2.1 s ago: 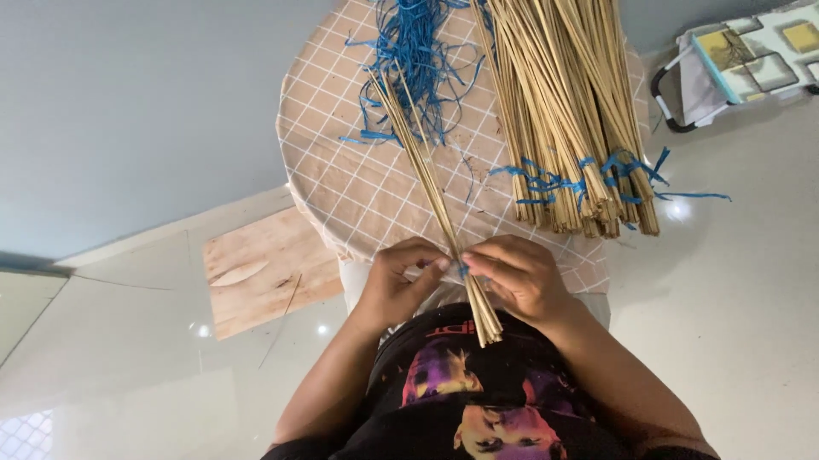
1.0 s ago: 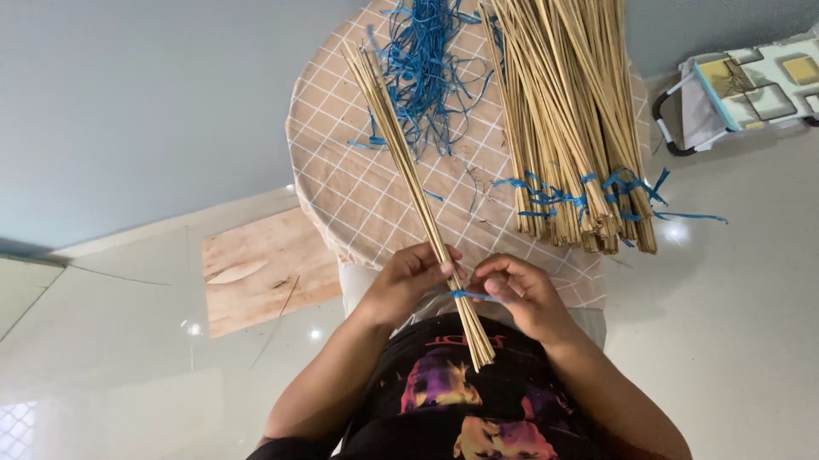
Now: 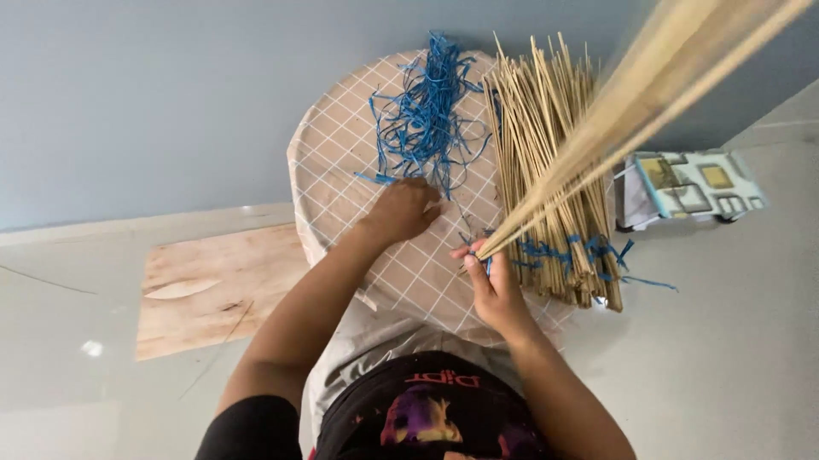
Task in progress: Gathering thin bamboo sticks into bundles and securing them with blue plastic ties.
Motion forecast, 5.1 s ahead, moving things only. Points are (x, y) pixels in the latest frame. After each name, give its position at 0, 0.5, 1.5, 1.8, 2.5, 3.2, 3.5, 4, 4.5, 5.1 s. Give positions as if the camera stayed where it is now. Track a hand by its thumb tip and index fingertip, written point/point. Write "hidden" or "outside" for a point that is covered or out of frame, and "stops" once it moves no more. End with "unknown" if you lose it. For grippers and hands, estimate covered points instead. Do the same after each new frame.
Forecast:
bundle of thin bamboo sticks: (601, 128) (609, 137) (563, 168) (570, 170) (589, 155) stops
bundle of thin bamboo sticks: hidden hidden hidden hidden (584, 213) (606, 199) (606, 203) (643, 172) (699, 209) (719, 194)
blue plastic tie: (484, 261) (522, 259) (584, 223) (590, 220) (602, 215) stops
blue plastic tie: hidden hidden hidden hidden hidden (608, 295) (620, 287) (631, 281) (677, 299) (644, 307)
left hand: (437, 208)/(434, 200) (436, 210)/(440, 180) (434, 205)/(431, 189) (432, 204)/(431, 188) (436, 214)/(432, 195) (440, 221)/(434, 202) (438, 209)/(434, 192) (433, 194)/(435, 181) (438, 199)/(441, 188) (431, 206)/(427, 186)
right hand: (467, 257)/(470, 251) (510, 263)/(508, 238) (579, 231)/(584, 201) (587, 231)/(595, 211) (599, 229)/(591, 222) (614, 239)/(611, 215) (616, 228)/(610, 212) (634, 229)/(650, 211) (695, 243)/(696, 216) (685, 260)/(691, 226)

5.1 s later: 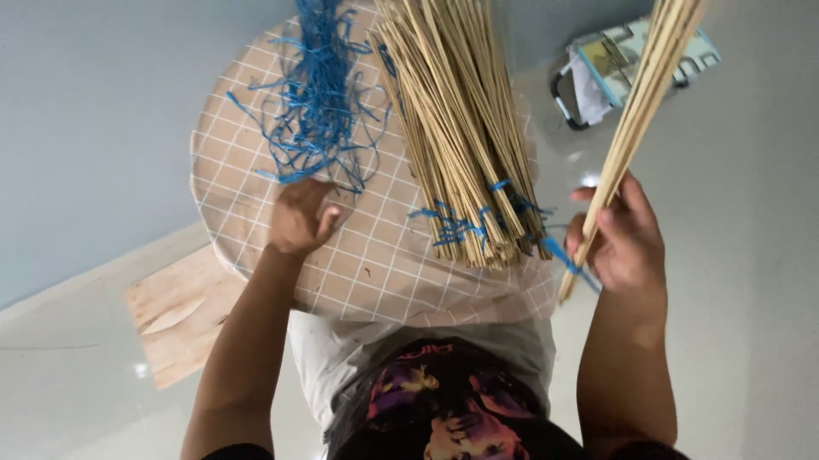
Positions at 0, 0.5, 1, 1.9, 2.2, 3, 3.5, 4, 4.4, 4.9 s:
bundle of thin bamboo sticks: (631, 128) (427, 132) (436, 129) (412, 143) (431, 127) (522, 120) (523, 163) (295, 227) (371, 207) (300, 203)
blue plastic tie: (572, 266) (433, 267) (398, 253) (398, 275) (399, 275) (400, 281) (364, 292) (310, 286) stops
pile of blue plastic ties: (320, 89) (320, 89) (320, 89) (320, 89) (320, 89) (320, 89) (320, 89) (320, 89) (362, 107) (347, 118)
left hand: (341, 211)/(336, 185) (387, 260)/(390, 231) (391, 263)/(393, 252) (385, 278)/(385, 273) (389, 281)/(389, 278) (384, 280)/(392, 277) (321, 268)/(323, 251) (284, 279)/(287, 269) (289, 281)/(294, 270) (280, 279)/(284, 272)
right hand: (604, 211)/(610, 166) (427, 219)/(439, 173) (409, 204)/(420, 154) (401, 228)/(415, 181) (401, 236)/(420, 189) (430, 254)/(434, 203) (482, 232)/(482, 181) (340, 268)/(328, 250) (396, 254)/(390, 242) (338, 258)/(329, 239)

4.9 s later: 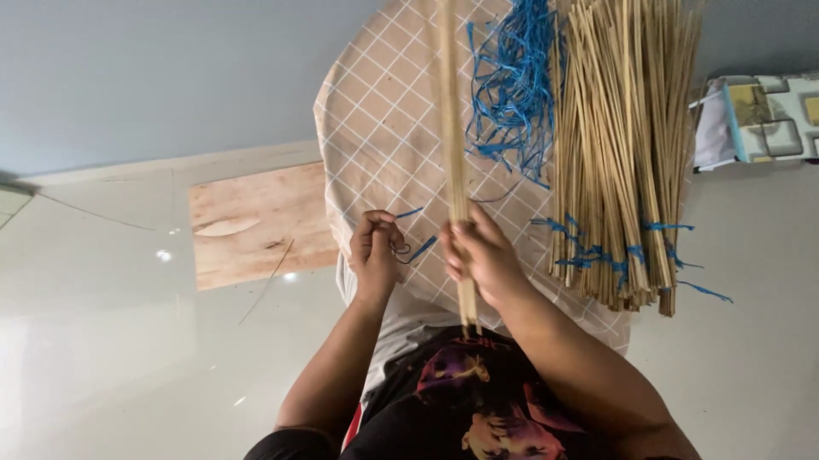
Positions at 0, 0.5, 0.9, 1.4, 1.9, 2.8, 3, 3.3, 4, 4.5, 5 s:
bundle of thin bamboo sticks: (646, 153) (646, 153) (646, 153) (646, 153) (650, 146) (625, 106) (581, 107) (557, 112) (570, 108) (486, 107) (288, 101)
bundle of thin bamboo sticks: (454, 160) (418, 156) (431, 146) stops
blue plastic tie: (662, 226) (662, 226) (662, 226) (662, 226) (647, 221) (621, 231) (572, 233) (554, 237) (542, 245) (530, 253) (522, 260)
blue plastic tie: (412, 245) (393, 240) (334, 204) (495, 92) hidden hidden hidden hidden hidden hidden hidden
left hand: (385, 226)/(392, 221) (367, 222)/(365, 217) (334, 222)/(326, 208) (488, 92)/(494, 77) (487, 61)/(503, 40) (596, 246)/(600, 208) (553, 236)/(552, 219) (530, 238)/(533, 235) (517, 237)/(528, 227) (514, 219)/(538, 187) (346, 166)/(375, 189)
right hand: (455, 224)/(449, 203) (420, 227)/(418, 201) (433, 231)/(453, 186) (536, 310)/(552, 259) (644, 230)/(655, 220) (607, 244)/(647, 193) (552, 252)/(573, 202) (535, 253)/(548, 212) (543, 267)/(584, 208) (527, 271)/(566, 211) (523, 264)/(510, 264)

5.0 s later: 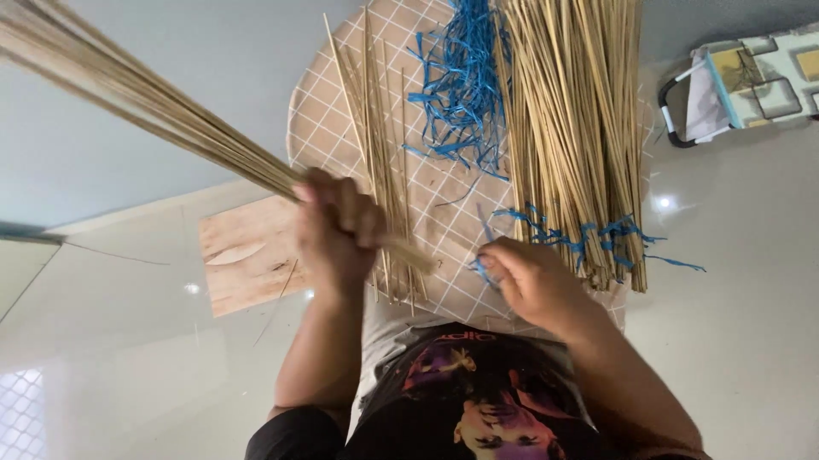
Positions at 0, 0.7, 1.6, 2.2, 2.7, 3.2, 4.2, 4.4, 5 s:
bundle of thin bamboo sticks: (205, 134) (341, 150) (356, 156) (372, 150) (372, 150) (372, 150) hidden hidden hidden
bundle of thin bamboo sticks: (381, 153) (381, 153) (363, 161) (381, 157) (381, 157) (381, 157) hidden hidden hidden
bundle of thin bamboo sticks: hidden hidden hidden (603, 145) (647, 115) (545, 99) (617, 127) (628, 162) (614, 140)
blue plastic tie: (482, 256) (535, 129) stops
blue plastic tie: hidden hidden hidden hidden (613, 237) (489, 220) (471, 234) (465, 229) (477, 245)
left hand: (289, 185)/(321, 203) (362, 185)/(361, 181) (380, 181)/(366, 175) (368, 172)/(360, 170) (471, 220)/(471, 200) (491, 223)/(488, 191) (460, 219)/(454, 215) (455, 226)/(455, 224) (469, 254)/(476, 241)
right hand: (491, 260)/(479, 260) (472, 181)/(476, 128) (391, 239)/(388, 201) (589, 229)/(608, 216) (628, 206)/(656, 168) (496, 200)/(488, 161) (495, 211)/(482, 202) (492, 220)/(485, 215) (510, 215)/(502, 214)

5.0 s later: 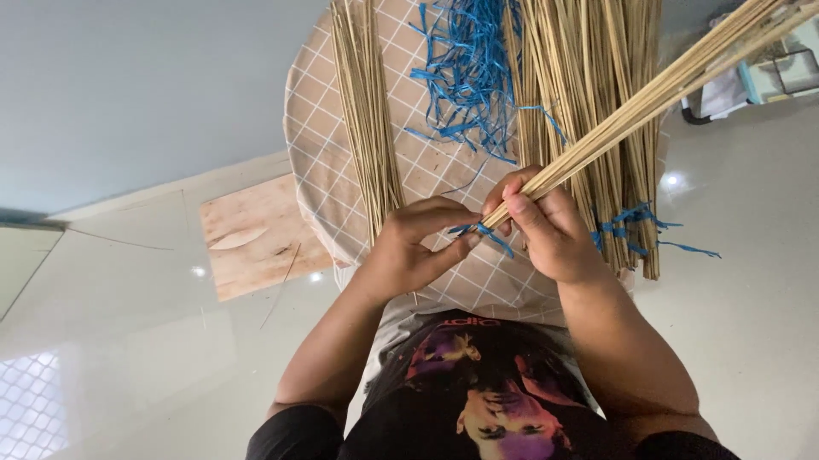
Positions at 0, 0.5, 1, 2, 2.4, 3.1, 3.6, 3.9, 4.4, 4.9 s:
bundle of thin bamboo sticks: (627, 118) (636, 156) (640, 166) (643, 175) (487, 123) (394, 149) (385, 147) stops
blue plastic tie: (481, 231) (475, 243) (484, 241) (493, 263) (283, 217) (281, 233) (326, 190) (380, 163) (429, 40) hidden
left hand: (474, 240)/(480, 226) (464, 230)/(457, 234) (438, 216)/(444, 221) (467, 323)/(479, 319) (280, 250)/(284, 245) (283, 260)/(287, 256) (318, 222)/(321, 219) (373, 186)/(372, 182) (421, 62)/(421, 58) (444, 209)/(446, 197)
right hand: (515, 199)/(507, 198) (508, 224)/(501, 225) (528, 223)/(522, 219) (555, 232)/(547, 228) (453, 209)/(459, 223) (417, 227)/(429, 238) (409, 235)/(407, 193) (423, 234)/(422, 191) (531, 234)/(526, 201) (618, 180)/(628, 170)

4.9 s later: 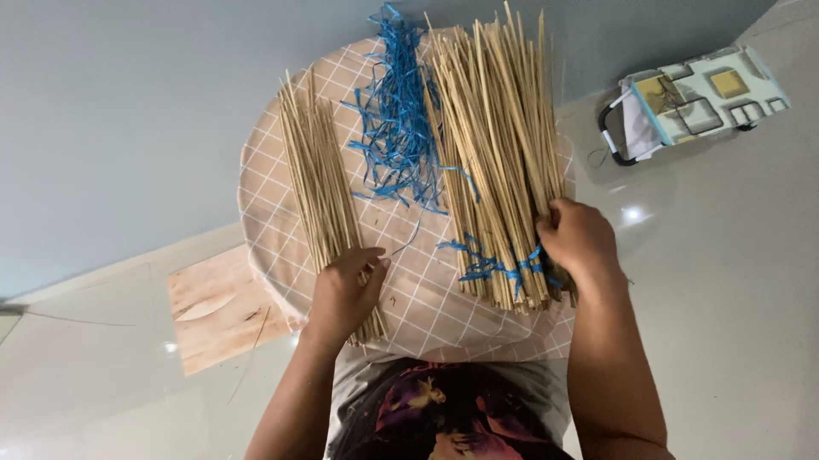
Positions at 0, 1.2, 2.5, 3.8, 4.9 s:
bundle of thin bamboo sticks: (544, 160) (450, 177) (530, 228) (381, 184) (331, 233)
blue plastic tie: hidden (433, 290) (405, 290) (158, 330) (223, 316)
left hand: (382, 266)/(383, 255) (422, 295)/(433, 279) (382, 285)/(384, 282) (161, 332)/(161, 328) (220, 320)/(221, 316)
right hand: (542, 223)/(553, 213) (433, 254)/(430, 212) (447, 276)/(462, 256) (398, 267)/(391, 256) (377, 306)/(382, 277)

